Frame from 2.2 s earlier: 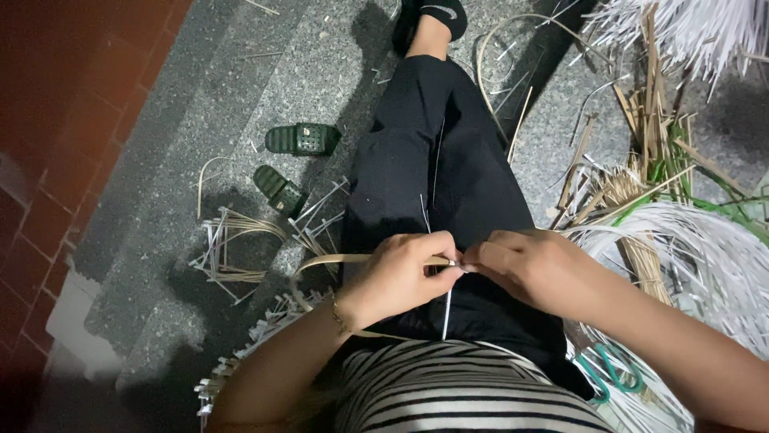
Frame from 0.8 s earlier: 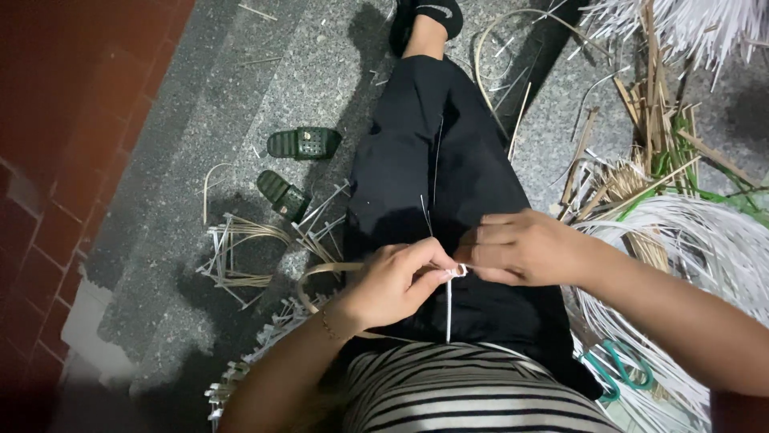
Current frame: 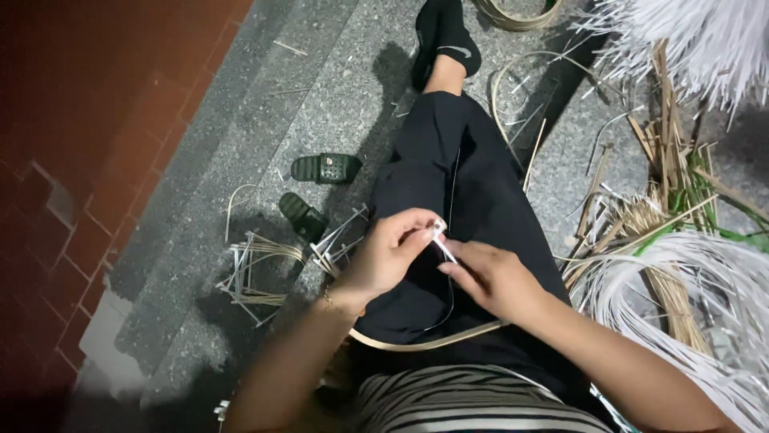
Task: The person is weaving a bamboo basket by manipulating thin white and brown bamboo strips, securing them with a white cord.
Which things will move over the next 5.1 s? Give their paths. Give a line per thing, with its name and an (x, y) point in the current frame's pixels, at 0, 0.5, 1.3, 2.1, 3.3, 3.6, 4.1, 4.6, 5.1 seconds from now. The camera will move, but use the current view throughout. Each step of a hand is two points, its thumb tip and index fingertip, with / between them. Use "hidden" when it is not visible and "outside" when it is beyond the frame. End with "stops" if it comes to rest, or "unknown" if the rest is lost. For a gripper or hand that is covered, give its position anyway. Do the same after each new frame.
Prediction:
U-shaped bamboo frame with white-wrapped crossbar: (396, 346) (376, 344) (430, 338) (413, 311) hidden hidden hidden hidden hidden
long curved bamboo strip: (501, 72) (501, 72) (501, 72) (501, 72) (496, 90) (498, 57) (413, 192) (548, 320) (510, 311)
left hand: (432, 231)/(444, 228) (443, 223)/(452, 211) (392, 186)/(398, 170) (325, 202)/(330, 184) (425, 254)/(397, 220) (418, 256)/(389, 224) (389, 217)/(385, 201) (434, 227)/(439, 214) (424, 220)/(432, 208)
right hand: (445, 273)/(445, 243) (454, 238)/(457, 221) (492, 254)/(483, 241) (496, 214)/(484, 206) (510, 163)/(513, 163) (503, 157)/(500, 155) (465, 351)/(447, 340) (720, 156)/(722, 148) (721, 156)/(727, 157)

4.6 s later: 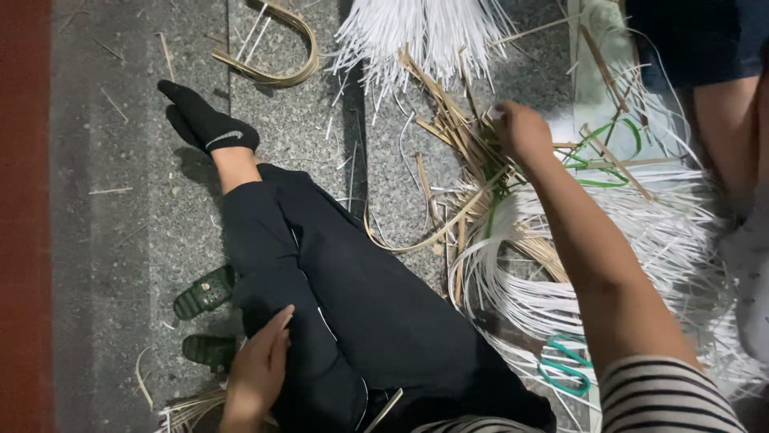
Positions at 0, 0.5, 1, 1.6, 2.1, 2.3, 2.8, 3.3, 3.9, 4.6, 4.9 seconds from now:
long curved bamboo strip: (384, 410) outside outside outside outside outside outside outside outside outside outside
short bamboo stick with bent ends: hidden (507, 114) (387, 338) (340, 383) (324, 397) (331, 414) (335, 388) (335, 391) (321, 397) (327, 393) (327, 391)
long white cord strip: hidden hidden hidden hidden hidden hidden (487, 274) (503, 278) (392, 250) (360, 233) (350, 229)
left hand: (283, 331)/(287, 308) (263, 336)/(271, 312) (255, 364)/(261, 340) (276, 368)/(280, 347) (290, 371)/(295, 354) (293, 366)/(295, 352) (307, 356)/(303, 343) (304, 352)/(300, 342) (302, 364)/(298, 356) (303, 350)/(298, 343) (311, 347)/(304, 340)
right hand: (498, 113)/(498, 105) (502, 110)/(509, 107) (442, 274)/(425, 281) (320, 369)/(326, 375) (312, 374)/(319, 376) (309, 375)/(318, 376) (472, 275)/(475, 270) (495, 272)/(498, 271) (511, 136)/(485, 133) (518, 179)/(519, 179) (373, 296)/(365, 296)

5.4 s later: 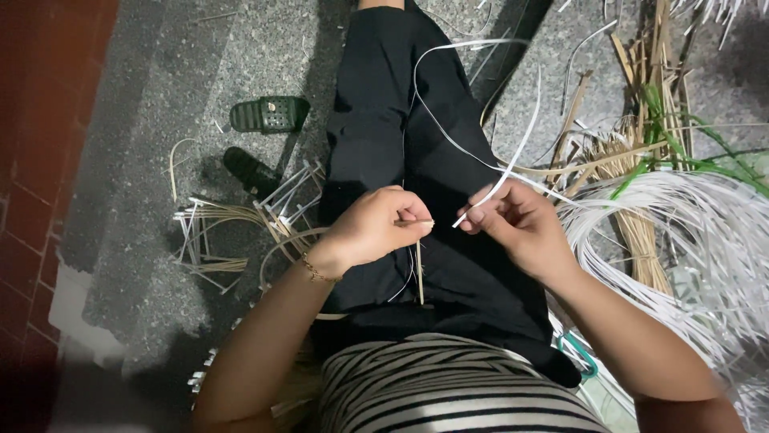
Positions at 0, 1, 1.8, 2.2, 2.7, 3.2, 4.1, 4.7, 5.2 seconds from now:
long white cord strip: (531, 120) (527, 172) (475, 146) (502, 164) (496, 181) (482, 181) (476, 164) (489, 174) (404, 139)
left hand: (431, 230)/(427, 225) (439, 231)/(438, 213) (442, 236)/(445, 225) (442, 227)/(438, 202) (441, 227)/(439, 202) (441, 229)/(440, 204) (437, 229)/(438, 224) (439, 237)/(429, 234) (431, 232)/(433, 225)
right hand: (478, 213)/(476, 204) (456, 238)/(470, 234) (466, 201)/(455, 220) (492, 199)/(482, 205) (465, 245)/(471, 237) (454, 254)/(457, 248) (450, 253)/(450, 247) (450, 229)/(441, 217) (432, 228)/(434, 228)

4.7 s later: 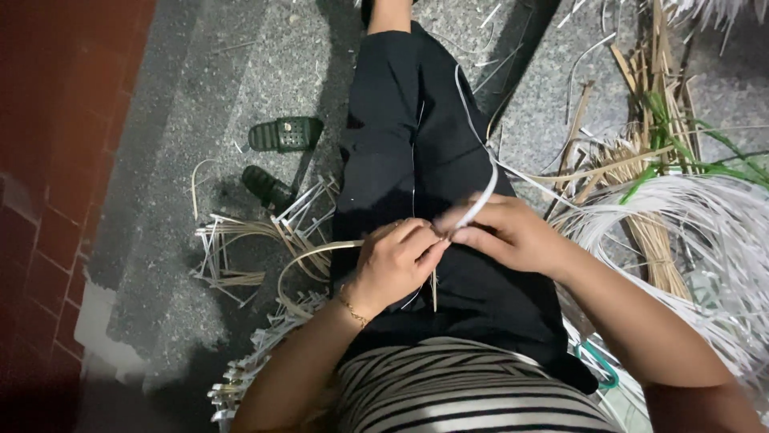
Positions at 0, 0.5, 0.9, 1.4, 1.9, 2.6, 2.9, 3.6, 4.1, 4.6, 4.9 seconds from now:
long curved bamboo strip: (287, 267) (283, 268) (285, 268) (291, 277) (294, 275) (324, 323) (325, 324) (328, 323) (296, 277) (292, 281) (300, 279)
short bamboo stick with bent ends: (434, 281) (431, 274) (429, 272) (440, 276) (441, 273) (434, 270) (425, 257) (428, 260) (431, 270) (432, 276) (438, 274)
long white cord strip: (491, 180) (410, 151) (478, 179) (483, 151) (487, 170) (493, 184) (375, 160) (518, 210) (490, 155) (480, 139) (430, 125)
left hand: (445, 243)/(436, 241) (437, 238)/(439, 232) (432, 225)/(433, 220) (437, 249)/(444, 241) (437, 243)/(443, 237) (423, 225)/(427, 218) (407, 215)/(410, 213) (414, 218)/(411, 217) (430, 229)/(416, 224) (430, 241)/(416, 235) (425, 240)/(425, 234)
right hand: (455, 234)/(447, 223) (439, 236)/(442, 236) (444, 272)/(447, 265) (442, 220)/(455, 219) (456, 243)/(466, 241) (432, 251)/(438, 238) (534, 221)/(537, 221) (713, 253)/(709, 232) (451, 210)/(467, 232) (443, 220)/(458, 234) (421, 206)/(423, 208)

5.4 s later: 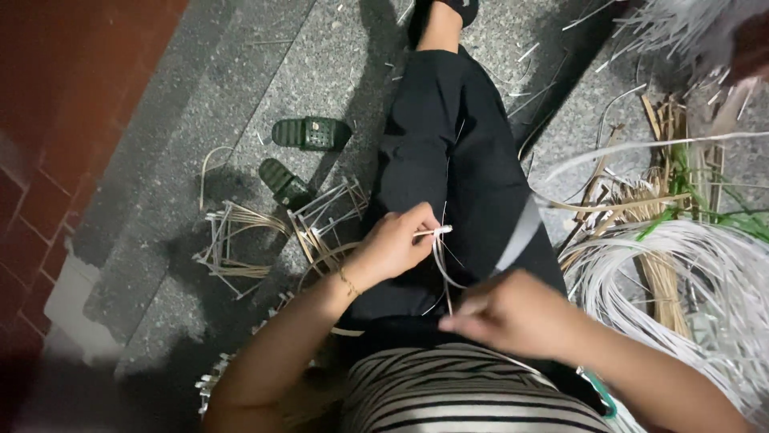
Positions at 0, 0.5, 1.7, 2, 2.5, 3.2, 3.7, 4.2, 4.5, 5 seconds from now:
long curved bamboo strip: (316, 263) (311, 269) (330, 344) (323, 348) (323, 346) (353, 325) (365, 329) (338, 341) (347, 328) (341, 339)
short bamboo stick with bent ends: (445, 275) (442, 280) (426, 251) (430, 255) (471, 239) (437, 280) (457, 302) (434, 231) (483, 296) (489, 294)
long white cord strip: (529, 216) (534, 234) (511, 189) (497, 192) (512, 248) (433, 337) (413, 319) (416, 246) (425, 229) (415, 272)
left hand: (434, 235)/(431, 227) (431, 247)/(428, 243) (404, 234)/(410, 236) (403, 232)/(410, 233) (401, 234)/(404, 224) (365, 259)/(359, 258) (395, 271)/(393, 249) (401, 227)/(388, 226) (405, 259)/(402, 254) (413, 257)/(406, 256)
right hand: (453, 302)/(456, 291) (435, 211)/(429, 236) (437, 267)/(429, 230) (441, 284)/(434, 245) (419, 284)/(413, 273) (501, 209)/(465, 194) (405, 241)/(387, 242) (428, 273)/(437, 268) (434, 224)/(429, 226) (423, 278)/(409, 283)

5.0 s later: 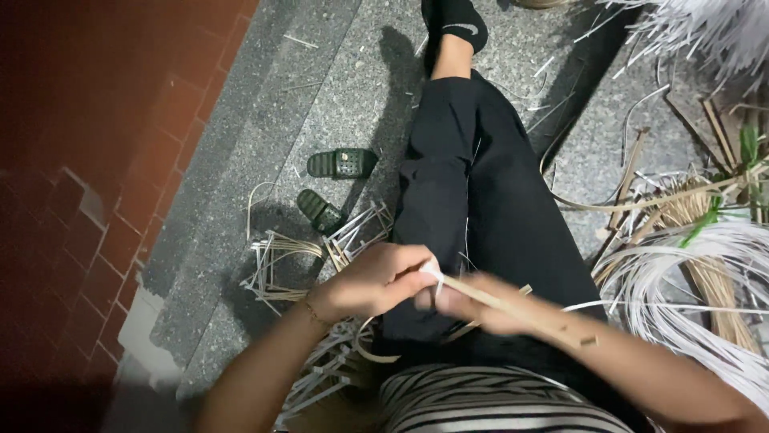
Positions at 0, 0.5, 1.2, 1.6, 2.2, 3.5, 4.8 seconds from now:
short bamboo stick with bent ends: (511, 308) (505, 312) (466, 265) (480, 290) (479, 267) (473, 277) (487, 264)
long white cord strip: (437, 289) (570, 307) (447, 276) (453, 262) (549, 293) (447, 256) (458, 291)
left hand: (432, 274)/(427, 273) (429, 271)/(424, 276) (423, 266)/(413, 266) (421, 272)/(421, 276) (429, 275)/(411, 269) (421, 276)/(411, 274) (435, 269)/(431, 270)
right hand: (447, 294)/(435, 300) (440, 297)/(426, 300) (464, 292)/(469, 292) (475, 263)/(470, 278) (448, 321)/(433, 300) (470, 256)/(464, 260) (477, 324)/(488, 321)

